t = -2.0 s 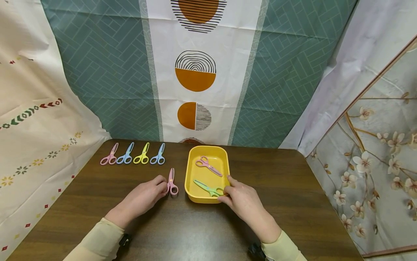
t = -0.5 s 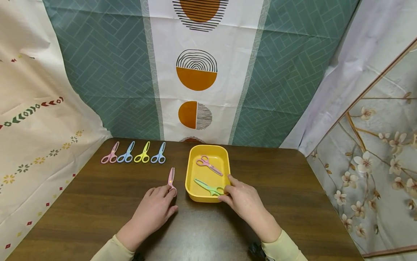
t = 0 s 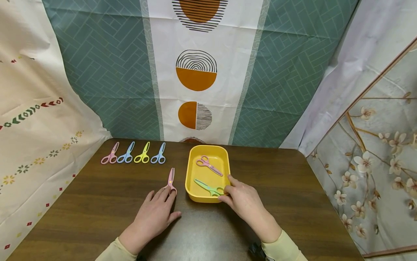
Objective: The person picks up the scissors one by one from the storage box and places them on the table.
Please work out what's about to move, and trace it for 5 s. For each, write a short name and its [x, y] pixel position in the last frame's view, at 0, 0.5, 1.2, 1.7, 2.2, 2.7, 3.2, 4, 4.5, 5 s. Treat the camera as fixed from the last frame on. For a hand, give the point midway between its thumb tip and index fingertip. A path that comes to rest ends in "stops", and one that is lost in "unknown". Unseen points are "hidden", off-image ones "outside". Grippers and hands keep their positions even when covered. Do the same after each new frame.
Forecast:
light pink scissors: [171, 183] [170, 183] [171, 182] [172, 178] [174, 173] [174, 166] [175, 161] [176, 155] stops
left hand: [177, 204] [176, 203] [176, 202] [176, 197] [177, 189] [178, 181] [180, 173] [180, 168] stops

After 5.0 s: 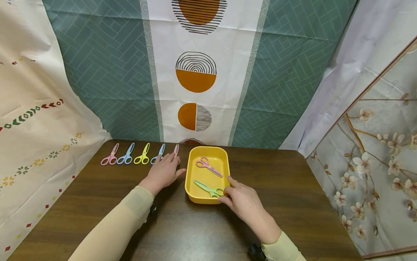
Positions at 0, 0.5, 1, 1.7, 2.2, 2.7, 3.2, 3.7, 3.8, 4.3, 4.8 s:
left hand: [180, 165] [183, 165] [201, 178] [208, 187] [209, 188] stops

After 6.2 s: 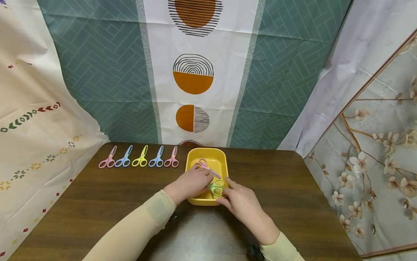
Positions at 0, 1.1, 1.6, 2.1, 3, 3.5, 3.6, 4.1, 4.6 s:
green scissors: [212, 187] [207, 181] [202, 179] [194, 179] [183, 182] [180, 183] [179, 183] [176, 184] [173, 187]
left hand: [207, 186] [203, 181] [196, 181] [188, 181] [177, 183] [174, 184] [174, 185] [171, 186] [167, 188]

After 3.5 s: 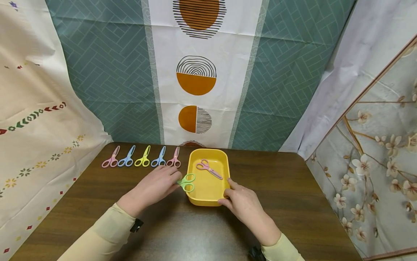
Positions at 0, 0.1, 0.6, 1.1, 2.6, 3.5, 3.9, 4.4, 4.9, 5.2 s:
green scissors: [182, 183] [181, 183] [179, 184] [175, 187] [168, 190] [166, 193] [172, 196] [164, 190] stops
left hand: [176, 184] [176, 185] [173, 186] [169, 188] [162, 191] [163, 192] [167, 192] [176, 198] [178, 199] [177, 203]

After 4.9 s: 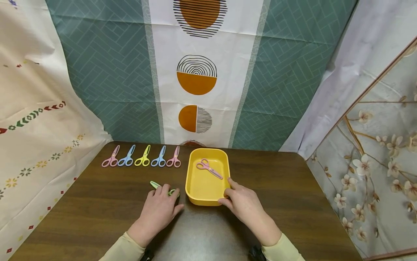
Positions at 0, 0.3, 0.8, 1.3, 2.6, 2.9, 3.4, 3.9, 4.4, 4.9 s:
green scissors: [164, 188] [163, 188] [165, 188] [168, 187] [172, 185] [172, 183] [172, 182] [172, 182] [173, 182] [176, 171]
left hand: [178, 199] [177, 203] [176, 205] [176, 206] [177, 202] [177, 201] [177, 200] [177, 200] [176, 199] [176, 189]

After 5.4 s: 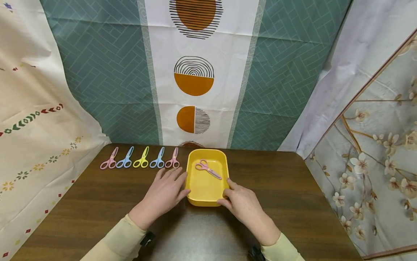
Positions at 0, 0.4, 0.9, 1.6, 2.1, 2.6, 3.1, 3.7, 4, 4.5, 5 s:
left hand: [186, 182] [197, 179] [204, 174] [206, 171] [206, 171] [206, 171] [206, 172] [203, 173] stops

